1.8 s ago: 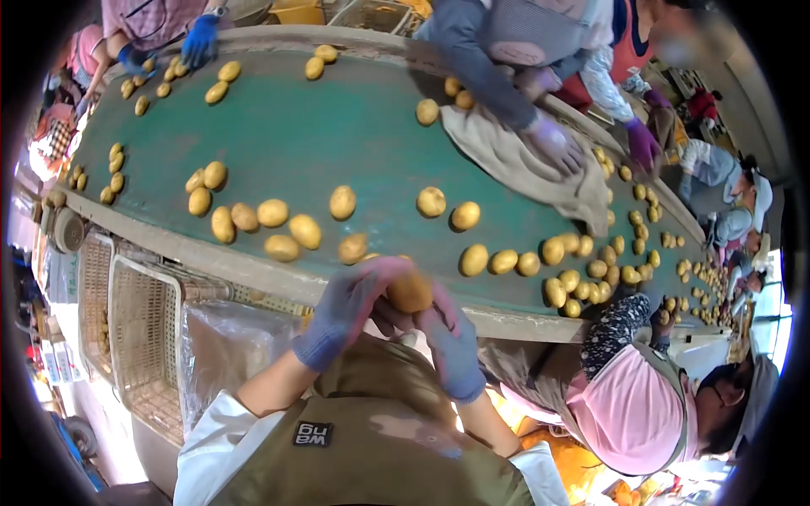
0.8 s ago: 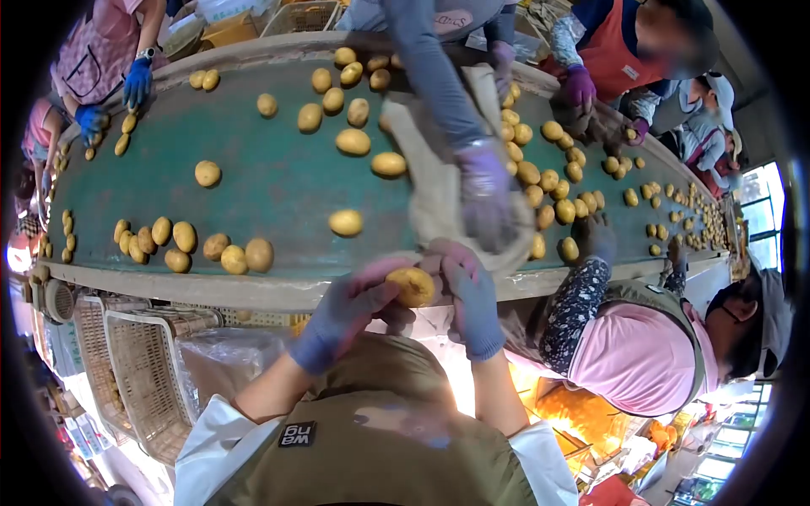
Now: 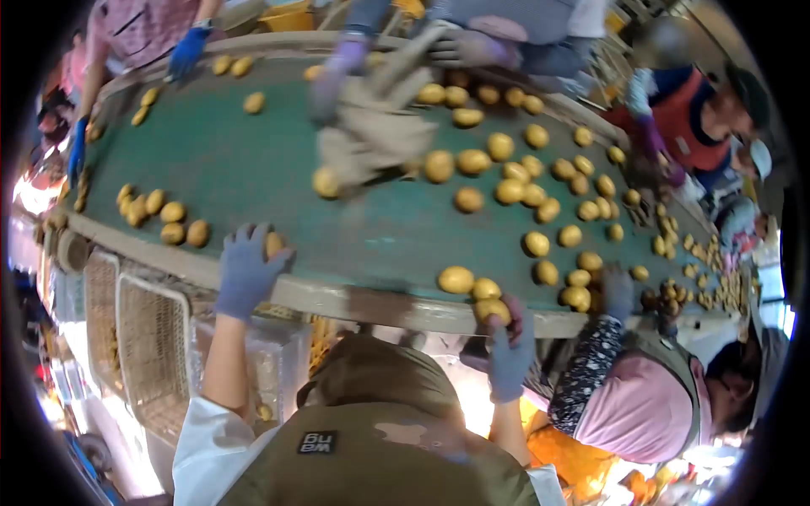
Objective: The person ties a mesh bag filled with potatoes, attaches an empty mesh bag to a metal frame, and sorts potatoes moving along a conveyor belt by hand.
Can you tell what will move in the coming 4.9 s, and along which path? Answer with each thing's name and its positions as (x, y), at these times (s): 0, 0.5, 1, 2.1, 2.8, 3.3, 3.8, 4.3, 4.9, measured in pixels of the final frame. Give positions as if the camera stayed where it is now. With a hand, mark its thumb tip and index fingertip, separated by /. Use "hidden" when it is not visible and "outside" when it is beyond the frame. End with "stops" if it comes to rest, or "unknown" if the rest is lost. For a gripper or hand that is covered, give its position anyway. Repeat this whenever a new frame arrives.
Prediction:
yellow potato: (491, 311) (510, 333) (463, 294) (534, 303) (478, 301) (478, 301) (478, 301) hidden hidden
yellow potato: hidden hidden hidden (590, 297) (536, 321) (517, 348) (539, 334) (596, 344) (604, 343)
left hand: (286, 255)/(266, 227) (438, 327)/(445, 278) (463, 312)/(456, 273) (525, 322)/(517, 277) (539, 329)/(541, 301) (522, 333)/(522, 328) (538, 334)/(549, 314) (535, 324)/(539, 296) (531, 317)/(536, 295)
right hand: (492, 321)/(504, 304) (497, 333)/(491, 318) (556, 311)/(559, 299) (606, 295)/(589, 279) (543, 339)/(550, 308) (517, 365)/(531, 337) (551, 345)/(551, 319) (601, 326)/(593, 319) (614, 318)/(605, 325)

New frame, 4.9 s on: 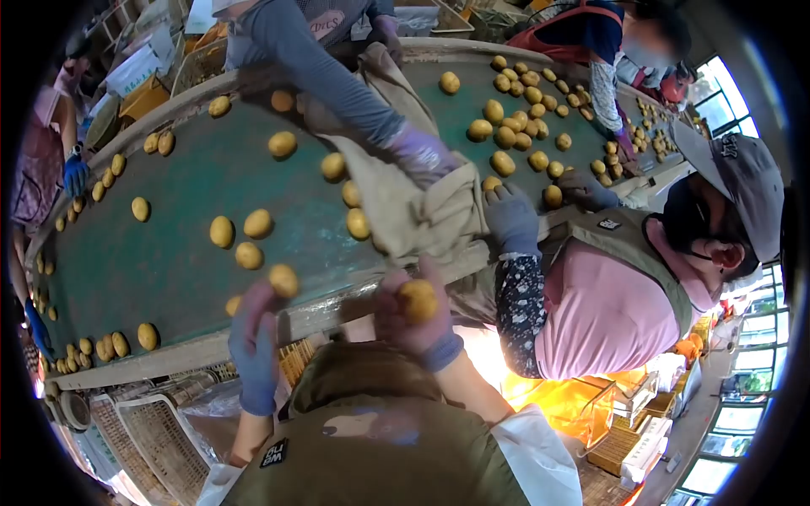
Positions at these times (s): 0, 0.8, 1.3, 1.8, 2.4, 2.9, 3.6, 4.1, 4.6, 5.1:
yellow potato: (416, 301) (320, 281) hidden hidden hidden hidden hidden hidden hidden hidden
oval yellow potato: hidden hidden hidden hidden hidden hidden (315, 177) (373, 188) (466, 217) (514, 221)
round yellow potato: hidden hidden hidden hidden hidden hidden (360, 160) (433, 180) (499, 226) (535, 237)
left hand: (268, 318)/(267, 292) (260, 318)/(259, 297) (274, 316)/(272, 297) (281, 310)/(283, 294) (289, 319)/(278, 297) (364, 296)/(355, 244) (322, 188)/(304, 160) (383, 201)/(362, 173) (470, 216)/(457, 205) (366, 192)/(347, 168)
right hand: (425, 259)/(398, 280) (331, 281)/(329, 260) (390, 271)/(407, 240) (404, 320)/(408, 290) (410, 323)/(410, 298) (409, 311)/(408, 289) (359, 173)/(349, 142) (429, 201)/(432, 154) (505, 223)/(479, 199) (526, 206)/(498, 211)

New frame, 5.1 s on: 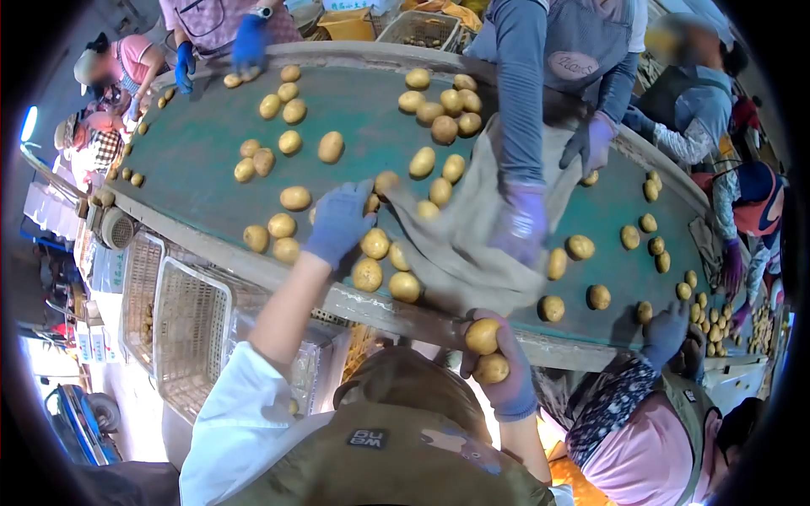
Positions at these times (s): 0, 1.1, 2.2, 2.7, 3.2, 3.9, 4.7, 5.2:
oval yellow potato: (482, 335) (622, 369) (605, 427) (628, 435) (647, 476) (699, 476) hidden hidden
round yellow potato: (491, 368) (620, 405) (603, 452) hidden hidden hidden hidden hidden
brownish potato: (370, 202) (608, 374) (593, 436) (642, 420) (647, 463) (703, 468) hidden hidden
left hand: (370, 216)/(364, 185) (617, 389)/(632, 354) (609, 428)/(601, 415) (645, 400)/(647, 408) (693, 383)/(688, 370) (648, 342)/(661, 319) (676, 373)/(693, 356) (649, 369)/(654, 343)
right hand: (505, 328)/(476, 313) (639, 370)/(620, 368) (611, 426)/(598, 421) (636, 414)/(626, 408) (656, 463)/(651, 450) (704, 467)/(703, 466) (589, 490)/(584, 487) (608, 469)/(603, 462)

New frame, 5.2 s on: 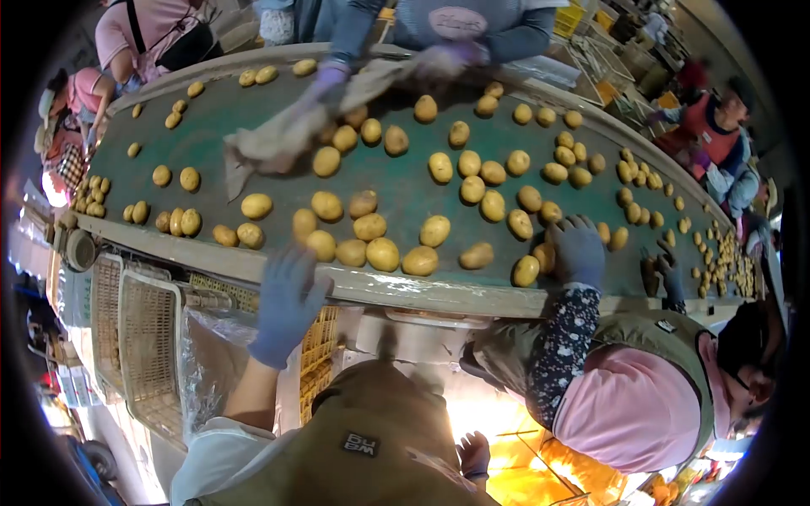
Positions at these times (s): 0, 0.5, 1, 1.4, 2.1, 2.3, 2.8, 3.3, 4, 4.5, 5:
blemished brownish potato: (363, 204) (356, 205) (394, 277) (432, 347) (455, 375) (456, 393) hidden hidden hidden hidden hidden
left hand: (324, 281)/(308, 245) (361, 215)/(358, 191) (490, 263)/(484, 244) (457, 350)/(460, 317) (472, 379)/(485, 364) (474, 373)/(486, 363) (474, 284)/(478, 265) (439, 273)/(448, 261) (320, 253)/(318, 224) (313, 239)/(307, 205) (317, 233)/(306, 198)
right hand: (479, 439)/(475, 430) (488, 420)/(485, 415) (488, 422)/(486, 413) (472, 386)/(470, 362) (502, 389)/(488, 367) (505, 411)/(494, 392) unknown

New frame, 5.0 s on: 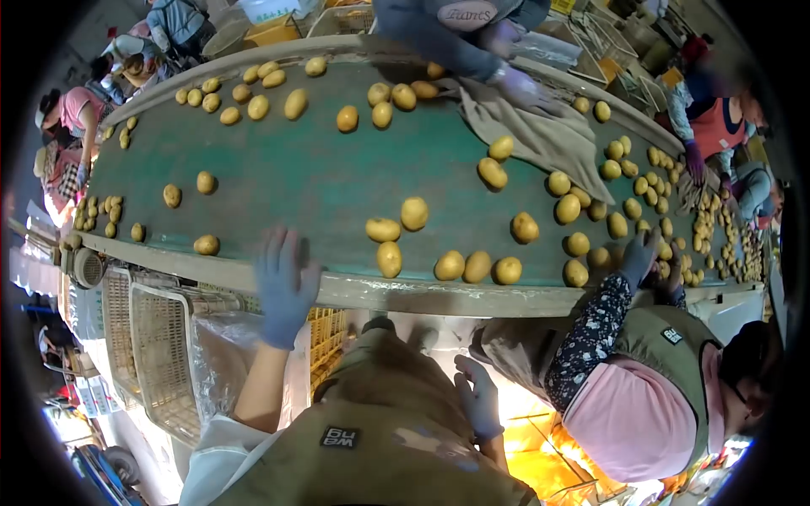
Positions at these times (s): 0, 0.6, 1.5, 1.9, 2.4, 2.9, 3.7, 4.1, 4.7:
long yellow potato: hidden hidden hidden (490, 209) (490, 209) (490, 209) (571, 226) (621, 247) (629, 253)
left hand: (308, 264)/(293, 232) (305, 260)/(306, 232) (308, 252)/(305, 219) (319, 250)/(327, 230) (345, 230)/(354, 217) (360, 213)/(365, 204) (527, 275)/(540, 236) (543, 276)/(552, 260) (542, 258)/(551, 234)
right hand: (456, 377)/(460, 359) (474, 340)/(473, 326) (478, 307)/(481, 292) (480, 307)/(491, 291) (477, 307)/(492, 292) (491, 304)/(496, 290) (578, 278)/(575, 252) (610, 263)/(591, 245) (614, 271)/(595, 257)

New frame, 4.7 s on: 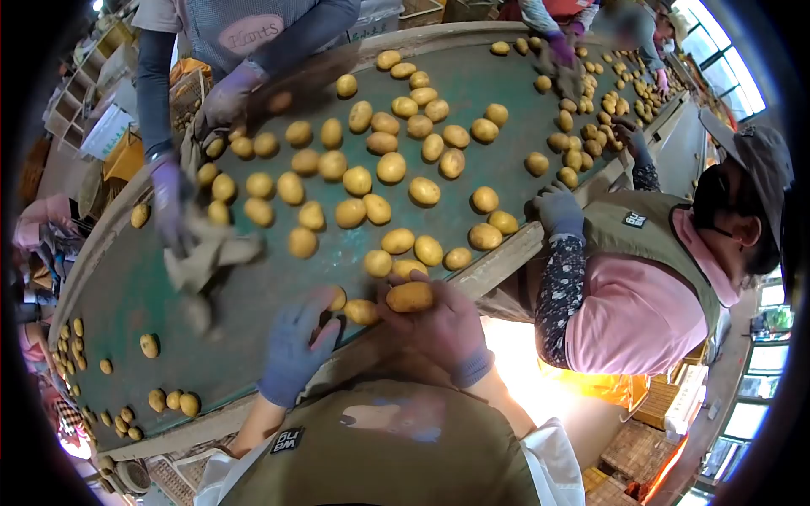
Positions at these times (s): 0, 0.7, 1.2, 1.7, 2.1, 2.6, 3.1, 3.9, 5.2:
long yellow potato: (410, 297) (421, 285) (433, 297) (469, 294) (481, 271) (487, 283) (471, 289) (481, 284) (562, 299)
spotted tan potato: hidden hidden hidden hidden hidden hidden hidden (145, 205) (524, 262)
left hand: (336, 329)/(330, 295) (357, 310)/(360, 278) (347, 329)/(346, 309) (307, 346)/(302, 337) (278, 339)/(282, 346) (277, 331)/(276, 332) (175, 296)/(174, 299) (142, 196)/(143, 198) (519, 280)/(513, 246)
right hand: (439, 283)/(404, 280) (425, 282)/(417, 262) (441, 286)/(428, 273) (489, 263)/(471, 273) (511, 233)/(487, 250) (506, 248)/(478, 243) (484, 259)/(468, 265) (493, 249)/(472, 245) (535, 277)/(523, 252)

